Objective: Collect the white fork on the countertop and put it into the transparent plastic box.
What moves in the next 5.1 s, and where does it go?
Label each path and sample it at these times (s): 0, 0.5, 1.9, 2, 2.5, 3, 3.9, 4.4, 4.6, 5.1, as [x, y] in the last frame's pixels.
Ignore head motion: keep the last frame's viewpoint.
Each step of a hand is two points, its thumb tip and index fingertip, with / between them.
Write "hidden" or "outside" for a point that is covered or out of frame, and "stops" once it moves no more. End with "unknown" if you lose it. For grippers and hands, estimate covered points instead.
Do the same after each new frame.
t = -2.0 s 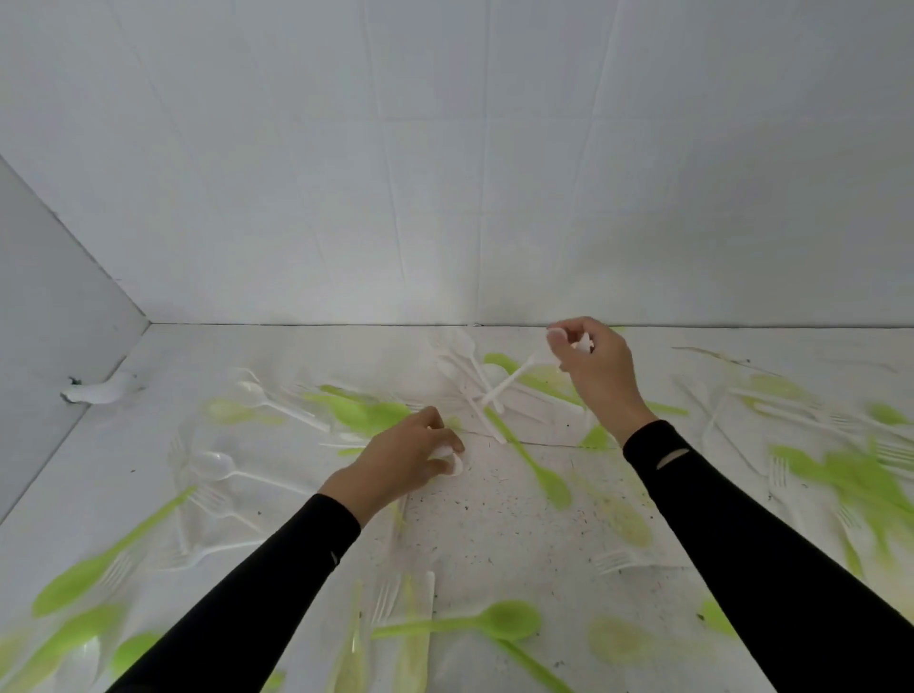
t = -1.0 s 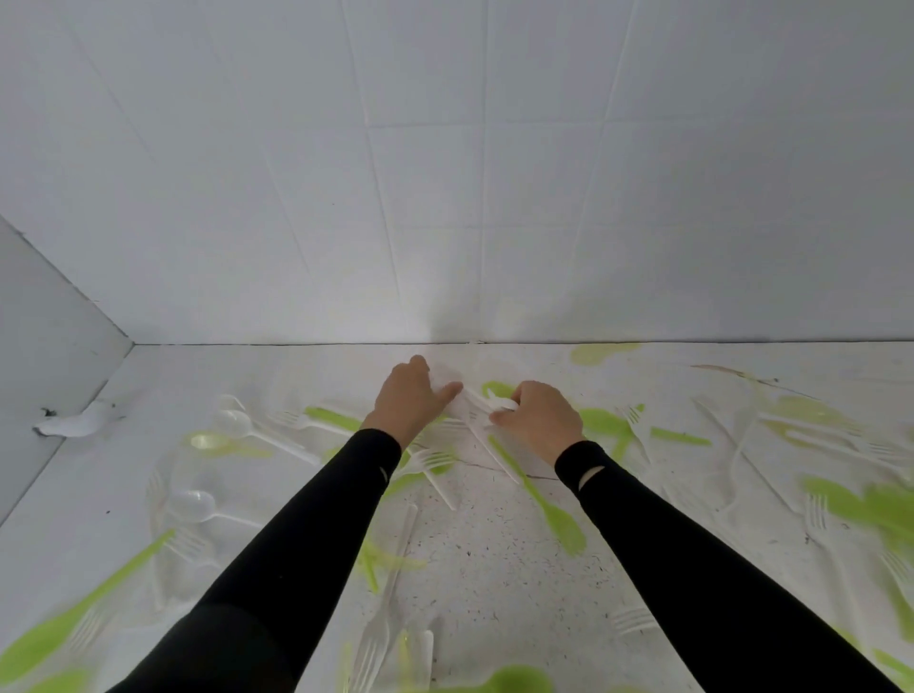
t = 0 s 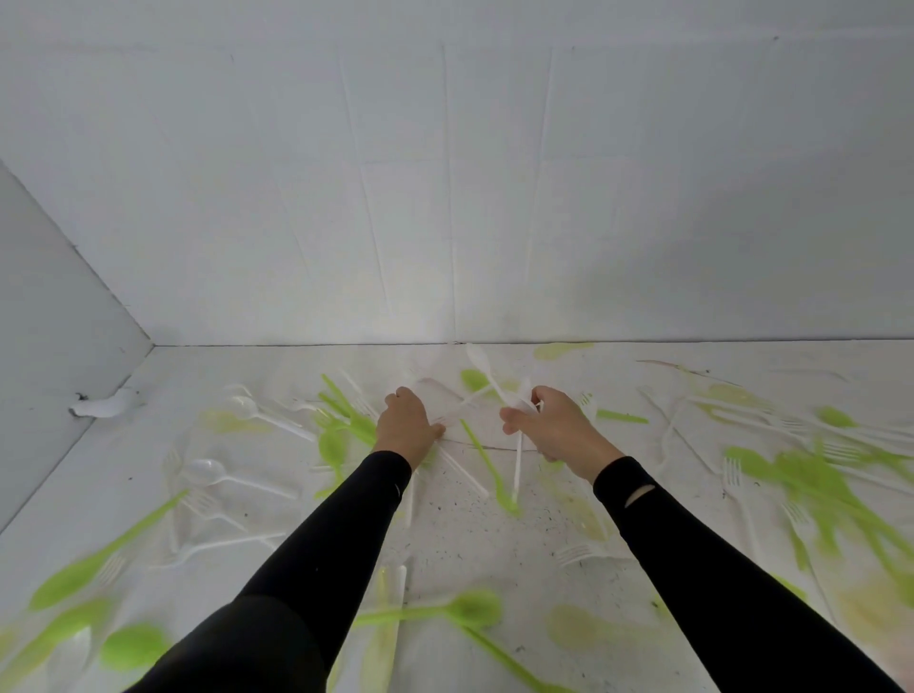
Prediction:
bunch of white plastic spoons: [414, 450] [418, 434] outside outside [57, 652] [111, 547] [207, 492] [474, 514] [632, 559] outside
small bunch of white plastic spoons: [514, 404] [535, 460] [265, 606] [277, 597] [235, 492] [267, 410] [353, 400] [587, 497] [742, 536] outside
left hand: [442, 424]/[408, 405] [409, 392]/[413, 379] [50, 627]/[69, 617] [47, 627]/[34, 654] [95, 640]/[55, 632] [104, 497]/[110, 475] [241, 432]/[229, 444] [467, 450]/[471, 431] [607, 481]/[620, 459] outside
right hand: [507, 409]/[525, 414] [522, 464]/[521, 466] [198, 580]/[156, 576] [185, 565]/[171, 572] [238, 501]/[243, 474] [280, 432]/[287, 431] [369, 422]/[383, 431] [545, 476]/[537, 495] [727, 535]/[722, 564] outside

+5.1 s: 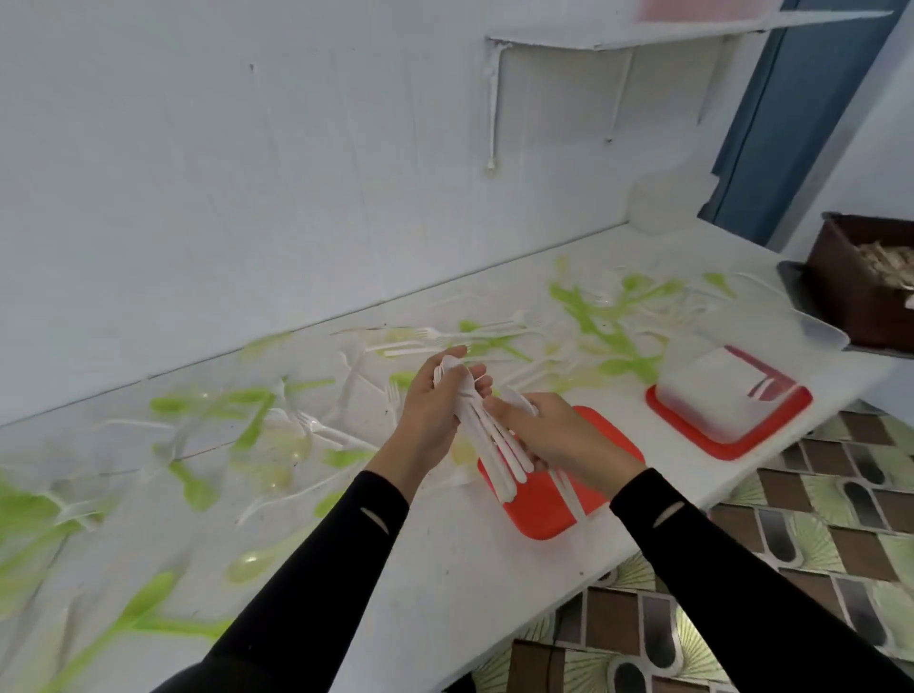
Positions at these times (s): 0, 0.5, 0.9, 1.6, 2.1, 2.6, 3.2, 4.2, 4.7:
bunch of white plastic spoons: [483, 426] [601, 369] [594, 318] [672, 271] [688, 259] [691, 260] [717, 261] [747, 360] [721, 421]
small bunch of white plastic spoons: [546, 454] [674, 398] [666, 310] hidden hidden hidden hidden hidden hidden
left hand: [466, 369]/[469, 354] [633, 300]/[625, 312] [604, 254]/[604, 261] [659, 212]/[661, 219] [692, 206]/[676, 211] [736, 235]/[694, 225] [750, 224]/[734, 227] [762, 400]/[722, 365] [741, 393]/[737, 379]
right hand: [485, 395]/[493, 432] [610, 317]/[619, 315] [662, 270]/[640, 241] [686, 233]/[679, 223] [706, 262]/[697, 224] [723, 270]/[707, 252] [749, 274]/[729, 245] [799, 350]/[768, 351] [775, 391]/[745, 395]

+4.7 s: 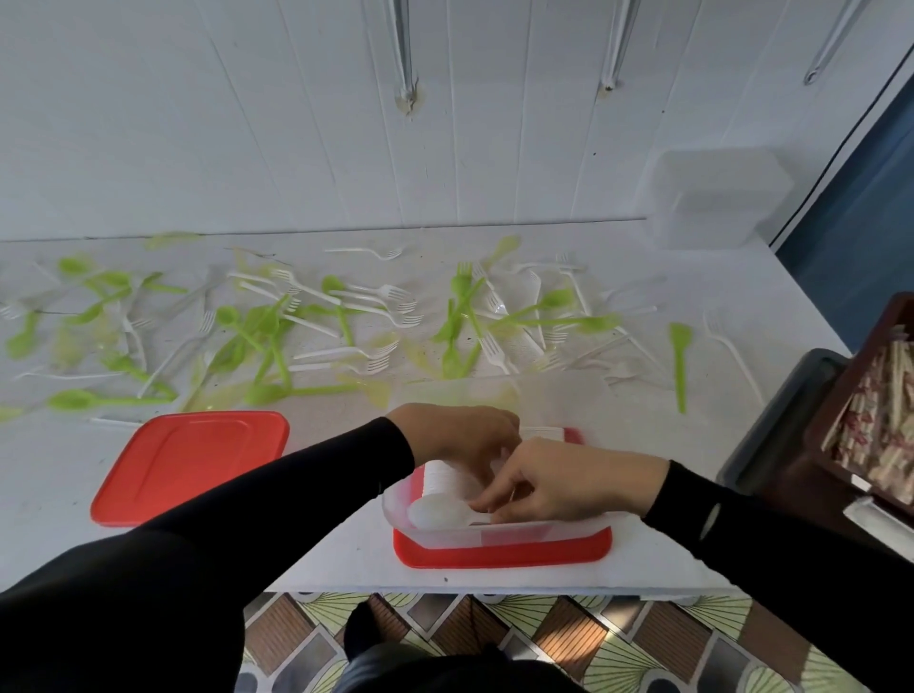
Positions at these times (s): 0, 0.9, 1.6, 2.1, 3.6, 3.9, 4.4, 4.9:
bunch of white plastic spoons: [454, 512] [478, 510] [498, 513] [498, 513] hidden hidden hidden hidden
bunch of white plastic forks: hidden hidden hidden hidden [637, 255] [635, 248] [554, 236] [529, 286]
left hand: [499, 492]/[499, 472] [452, 521]/[457, 479] [512, 432]/[505, 426] [594, 319]/[595, 323] [629, 252]/[641, 248] [616, 213]/[602, 203] [554, 191]/[563, 196] [556, 288]/[525, 287]
right hand: [491, 512]/[468, 497] [501, 512]/[514, 499] [494, 451]/[515, 450] [648, 331]/[651, 340] [626, 215]/[612, 232] [610, 231]/[601, 236] [605, 270]/[589, 261] [586, 315]/[583, 308]

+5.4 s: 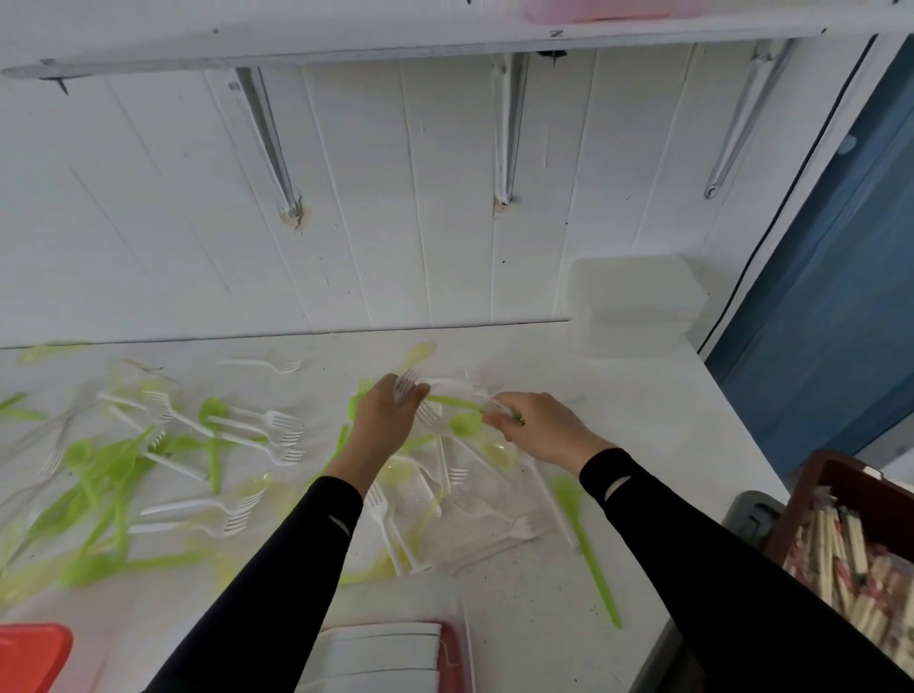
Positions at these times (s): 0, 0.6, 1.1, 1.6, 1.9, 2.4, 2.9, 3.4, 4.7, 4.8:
bunch of white plastic forks: [404, 390] [384, 412] [389, 408] [392, 408] [385, 417] [373, 395] [404, 389] [430, 423] [436, 396] [436, 396]
small bunch of white plastic forks: [511, 421] [505, 444] [521, 404] [533, 465] [554, 441] [523, 482] [529, 446] [537, 430] [521, 430] [524, 432]
green plastic spoon: [460, 404] [441, 397] [497, 430] [497, 430] [516, 403] [529, 382] stops
left hand: [423, 386]/[406, 399] [384, 344]/[393, 368] [423, 438]/[395, 420] [422, 437]/[409, 428] [400, 384]/[404, 392] [355, 356]/[373, 361] [444, 372]/[422, 397] [520, 455]/[489, 396] [456, 399]/[423, 388] [446, 403]/[422, 389]
right hand: [485, 411]/[500, 426] [471, 408]/[474, 431] [509, 392]/[499, 374] [523, 478]/[543, 466] [546, 438]/[545, 438] [526, 535]/[524, 489] [502, 485]/[526, 469] [493, 420]/[508, 436] [527, 430]/[524, 421] [532, 441]/[529, 422]

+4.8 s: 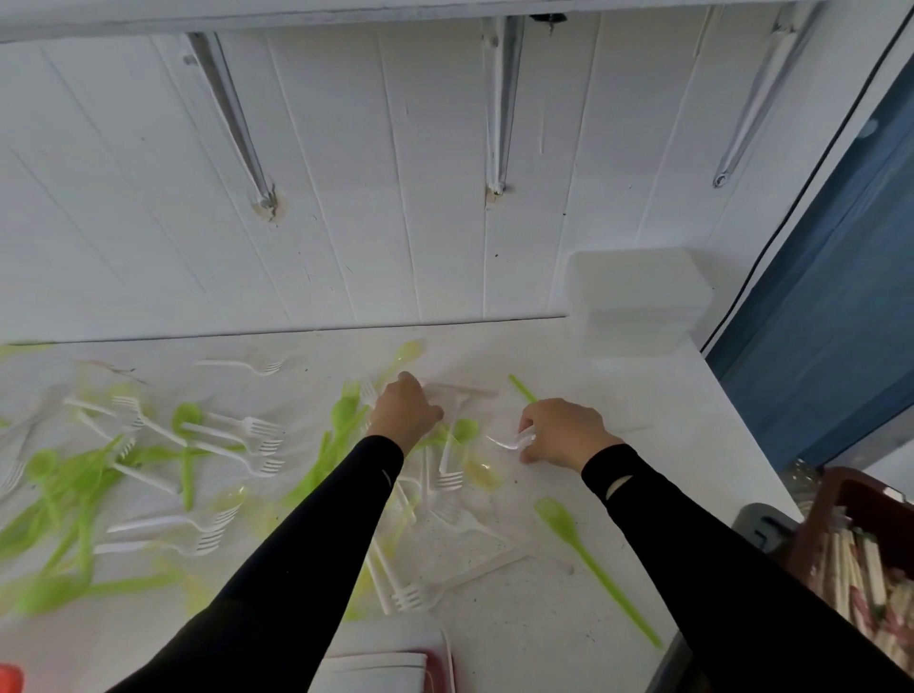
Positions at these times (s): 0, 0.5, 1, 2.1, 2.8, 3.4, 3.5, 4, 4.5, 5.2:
bunch of white plastic forks: [424, 400] [385, 373] [388, 426] [416, 405] [426, 454] [438, 452] [442, 452] [430, 453] [436, 458] [443, 425]
small bunch of white plastic forks: [517, 439] [531, 399] [536, 406] [471, 427] [483, 428] [486, 425] [491, 411] [535, 483] [485, 455] hidden
green plastic spoon: [524, 389] [555, 439] [556, 456] [545, 396] stops
left hand: [435, 408]/[410, 392] [406, 338]/[390, 352] [410, 382]/[388, 378] [416, 350]/[433, 377] [434, 362]/[441, 400] [452, 378]/[457, 411] [441, 379]/[453, 398] [447, 374]/[452, 397] [466, 381]/[463, 413] [409, 360]/[444, 369]
right hand: [526, 449]/[523, 428] [518, 412]/[525, 403] [526, 379]/[524, 383] [428, 410]/[437, 409] [466, 412]/[455, 389] [467, 396]/[445, 414] [474, 388]/[449, 409] [501, 402]/[494, 406] [458, 401]/[457, 413] [441, 432]/[431, 378]

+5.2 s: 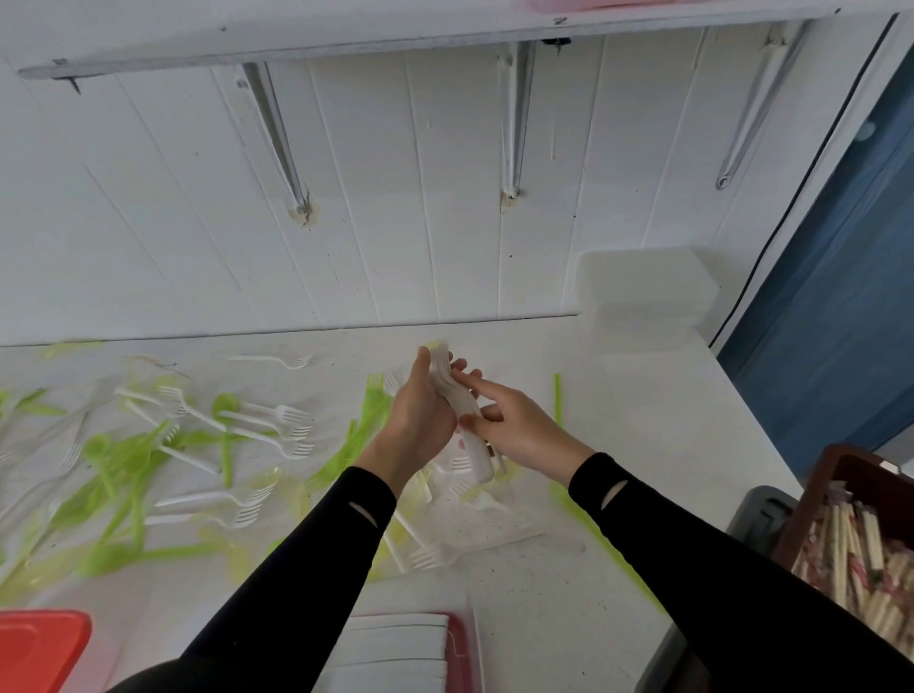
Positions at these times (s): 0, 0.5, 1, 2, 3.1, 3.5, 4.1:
bunch of white plastic forks: [461, 412] [469, 388] [449, 372] [349, 436] [379, 635] [354, 637] [354, 637]
white plastic fork: hidden hidden hidden [363, 530] [363, 530] [363, 530] [386, 500]
white plastic fork: hidden hidden [450, 467] [450, 467] [450, 467] [454, 469] [477, 459]
left hand: [431, 348]/[464, 358] [461, 363]/[472, 367] [438, 350]/[448, 356] [363, 459]/[364, 425] [347, 626]/[362, 625] [362, 481]/[344, 479] [378, 458]/[364, 454]
right hand: [461, 413]/[451, 364] [473, 420]/[468, 353] [470, 410]/[472, 374] [407, 487]/[396, 473] [487, 509]/[478, 497] [483, 487]/[470, 487] [482, 480]/[468, 461]

